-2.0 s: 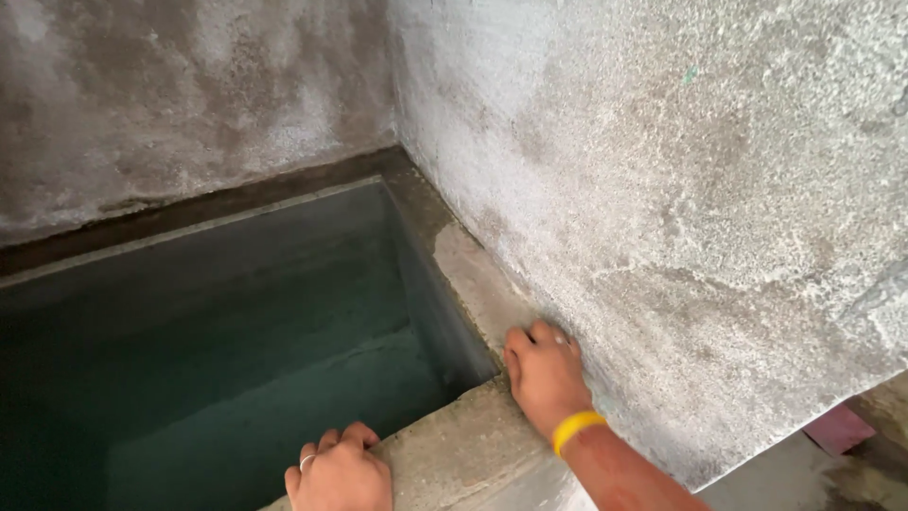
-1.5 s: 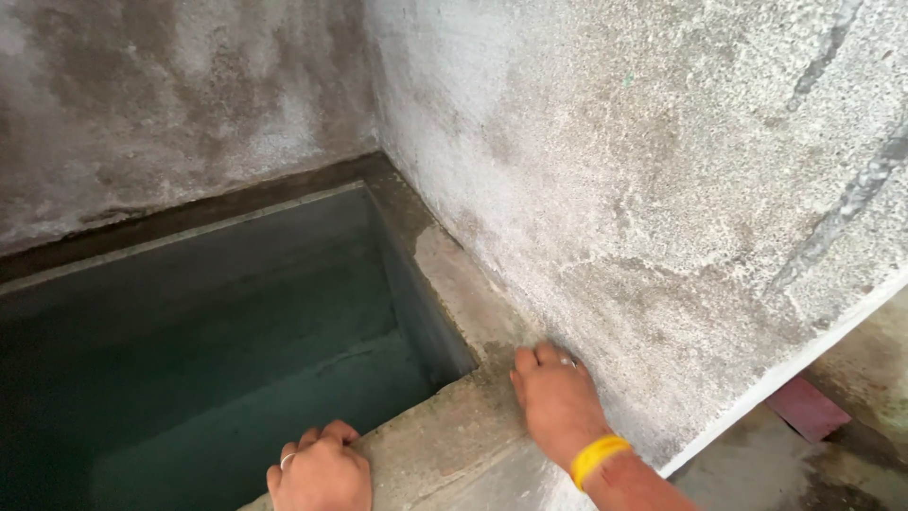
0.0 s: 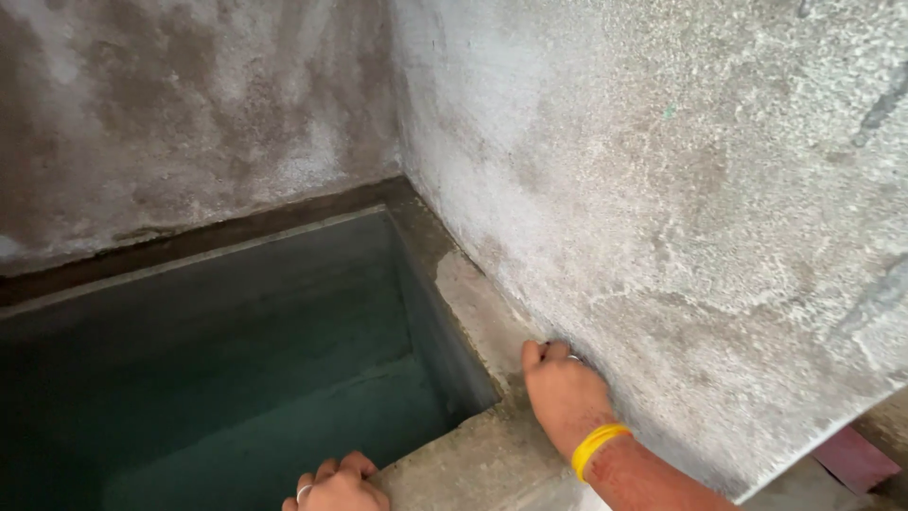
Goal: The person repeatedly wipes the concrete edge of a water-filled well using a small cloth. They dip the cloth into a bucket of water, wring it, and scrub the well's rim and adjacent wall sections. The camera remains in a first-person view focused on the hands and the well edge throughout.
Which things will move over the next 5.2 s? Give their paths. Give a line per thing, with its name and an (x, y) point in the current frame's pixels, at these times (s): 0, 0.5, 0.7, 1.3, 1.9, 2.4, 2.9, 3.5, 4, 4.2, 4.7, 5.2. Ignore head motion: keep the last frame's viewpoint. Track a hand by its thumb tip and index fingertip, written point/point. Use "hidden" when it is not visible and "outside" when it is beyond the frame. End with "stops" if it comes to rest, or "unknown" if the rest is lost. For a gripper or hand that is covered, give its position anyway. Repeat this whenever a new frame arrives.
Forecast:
red and dark patterned cloth: (556, 351) (532, 366) (540, 337) (601, 402) (517, 325) (579, 389) (522, 357) (513, 343) (479, 365) (477, 359) (539, 443) (515, 373)
left hand: (353, 491)/(364, 475) (350, 486)/(360, 475) (347, 488)/(358, 477) (362, 474)/(360, 467) (370, 476)/(367, 478) (377, 477)/(371, 473) (361, 491)/(362, 478) (358, 487)/(364, 474) stops
right hand: (548, 375)/(545, 358) (522, 390)/(522, 381) (537, 371)/(528, 352) (589, 432)/(588, 408) (519, 349)/(513, 333) (555, 420)/(555, 411) (534, 378)/(536, 364) (520, 367)/(511, 346) (475, 365)/(480, 363) (484, 360)/(485, 353) (549, 416)/(550, 416) (516, 402)/(521, 377)

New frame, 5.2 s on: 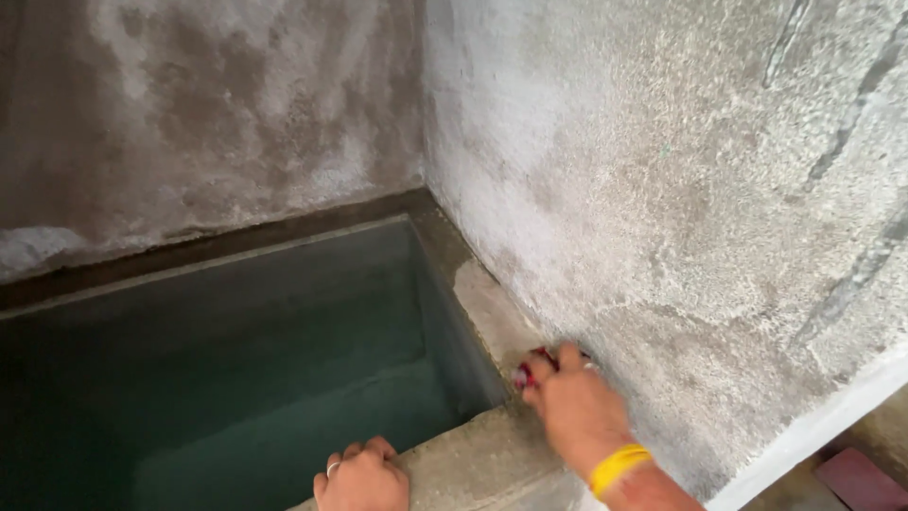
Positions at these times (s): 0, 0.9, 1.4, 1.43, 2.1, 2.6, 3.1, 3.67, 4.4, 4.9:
red and dark patterned cloth: (533, 370) (538, 345) (510, 335) (508, 333) (525, 352) (540, 370) (551, 352) (547, 344) (541, 334) (508, 355)
right hand: (534, 397)/(539, 375) (528, 368)/(526, 367) (517, 344)/(512, 331) (515, 338)/(512, 328) (574, 433)/(579, 435) (534, 404)/(539, 380) (511, 339)/(515, 334) (573, 426)/(574, 430) (497, 322)/(495, 307) (516, 355)/(512, 354)

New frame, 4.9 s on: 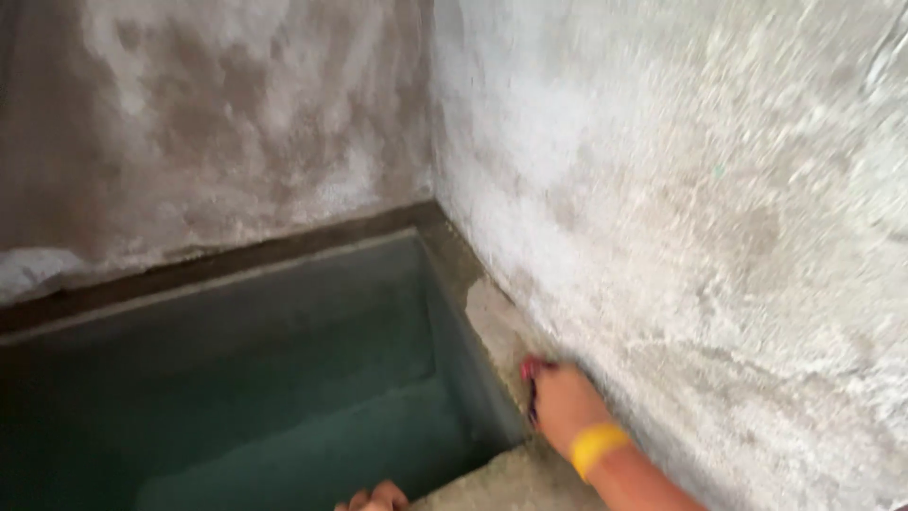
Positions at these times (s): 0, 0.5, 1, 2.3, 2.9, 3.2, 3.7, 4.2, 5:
red and dark patterned cloth: (532, 383) (499, 341) (541, 315) (548, 418) (495, 326) (510, 344) (552, 419) outside outside
left hand: (393, 502)/(397, 492) (394, 505)/(397, 490) (392, 493)/(399, 487) (396, 480)/(401, 477) (399, 478)/(400, 475) (397, 481)/(401, 480) (405, 479)/(400, 469) outside outside
right hand: (541, 384)/(536, 382) (504, 335)/(499, 342) (514, 329)/(517, 324) (547, 379)/(549, 378) (500, 318)/(497, 321) (504, 331)/(515, 319) (554, 404)/(577, 391) outside outside

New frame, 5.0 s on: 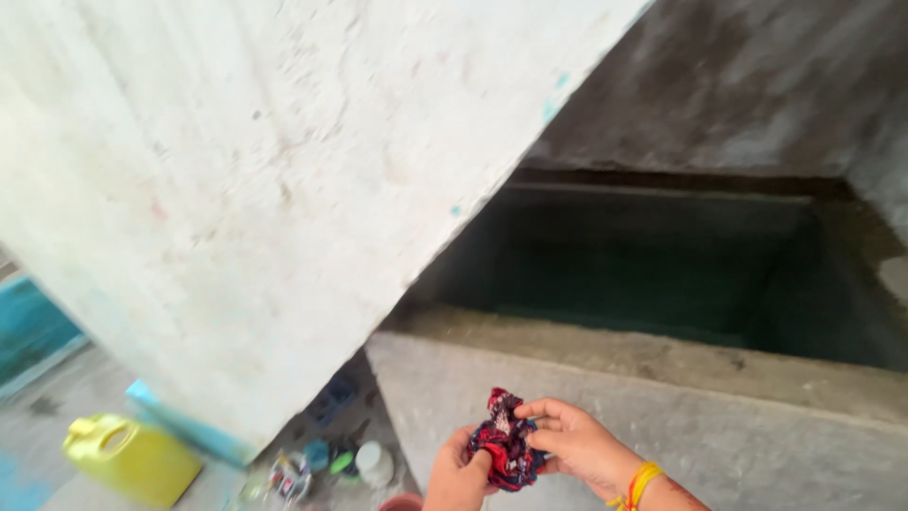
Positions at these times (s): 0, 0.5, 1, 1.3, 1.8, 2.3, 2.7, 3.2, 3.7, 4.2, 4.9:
red and dark patterned cloth: (505, 441) (458, 470) (424, 459) (422, 481) outside (453, 505) (454, 478) (449, 472) (447, 471) (446, 485) (443, 497)
left hand: (489, 451)/(493, 431) (443, 488)/(447, 466) (410, 492)/(409, 476) (407, 502)/(403, 491) outside/(440, 505) (450, 507)/(451, 489) (453, 470)/(446, 456) (441, 458)/(442, 467) (443, 455)/(439, 454) (431, 471)/(438, 456) (436, 501)/(437, 495)
right hand: (531, 435)/(514, 416) (469, 438)/(468, 448) (433, 430)/(435, 437) (424, 465)/(425, 461) outside (447, 490)/(443, 487) (453, 459)/(457, 448) (449, 457)/(450, 465) (459, 450)/(454, 444) (461, 485)/(453, 473) (451, 502)/(450, 496)

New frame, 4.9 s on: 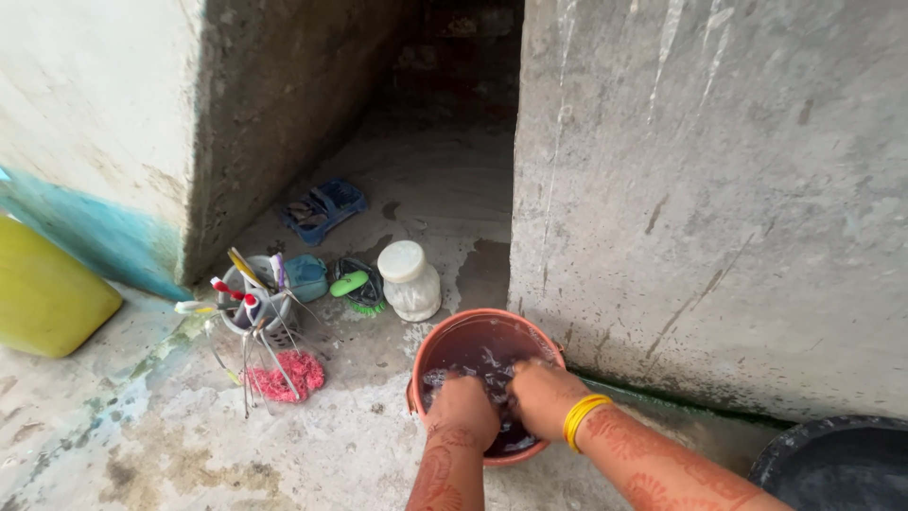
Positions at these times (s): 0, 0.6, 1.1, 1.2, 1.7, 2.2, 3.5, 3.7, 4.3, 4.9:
red and dark patterned cloth: (498, 402) (507, 323) (537, 360) (536, 373) (539, 382) (523, 326) (487, 318) (475, 315) (449, 299) (722, 396)
left hand: (485, 409)/(484, 398) (529, 351)/(512, 329) (511, 386)/(490, 334) (511, 400)/(495, 346) (524, 421)/(524, 388) (519, 304)/(524, 275) (519, 313)/(503, 318) (507, 319)/(496, 326) (480, 293)/(472, 315) (761, 354)/(712, 356)
right hand: (517, 411)/(511, 400) (526, 284)/(489, 286) (560, 326)/(545, 322) (552, 342)/(539, 338) (546, 330)/(541, 345) (549, 280)/(511, 323) (485, 389)/(484, 364) (482, 375)/(482, 347) (467, 351)/(492, 304) (743, 395)/(733, 375)

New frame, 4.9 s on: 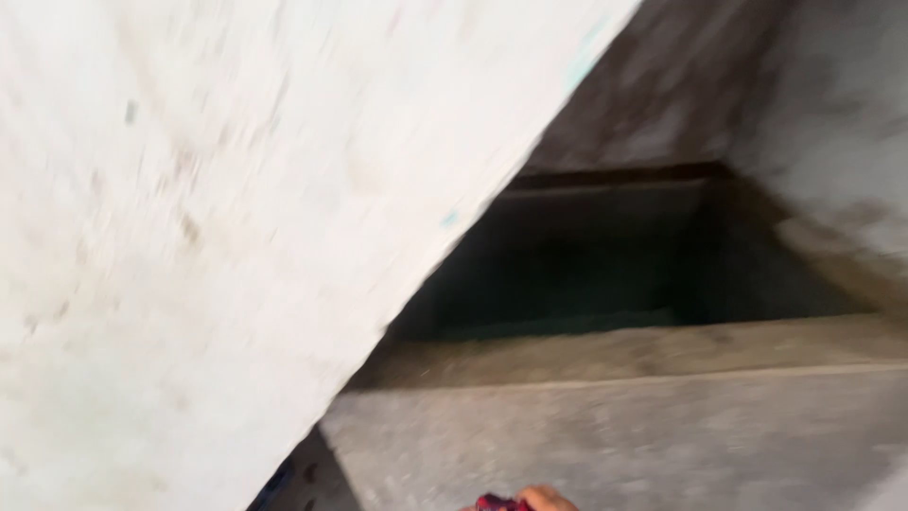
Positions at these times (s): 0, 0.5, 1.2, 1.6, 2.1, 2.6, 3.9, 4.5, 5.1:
red and dark patterned cloth: (499, 502) (870, 291) outside outside outside outside outside outside outside
left hand: (509, 476)/(499, 477) (790, 352)/(758, 337) outside outside outside outside outside (902, 146)/(870, 181) (818, 222)/(789, 212)
right hand: (500, 503)/(503, 489) outside/(902, 263) outside outside outside outside outside outside outside/(902, 179)

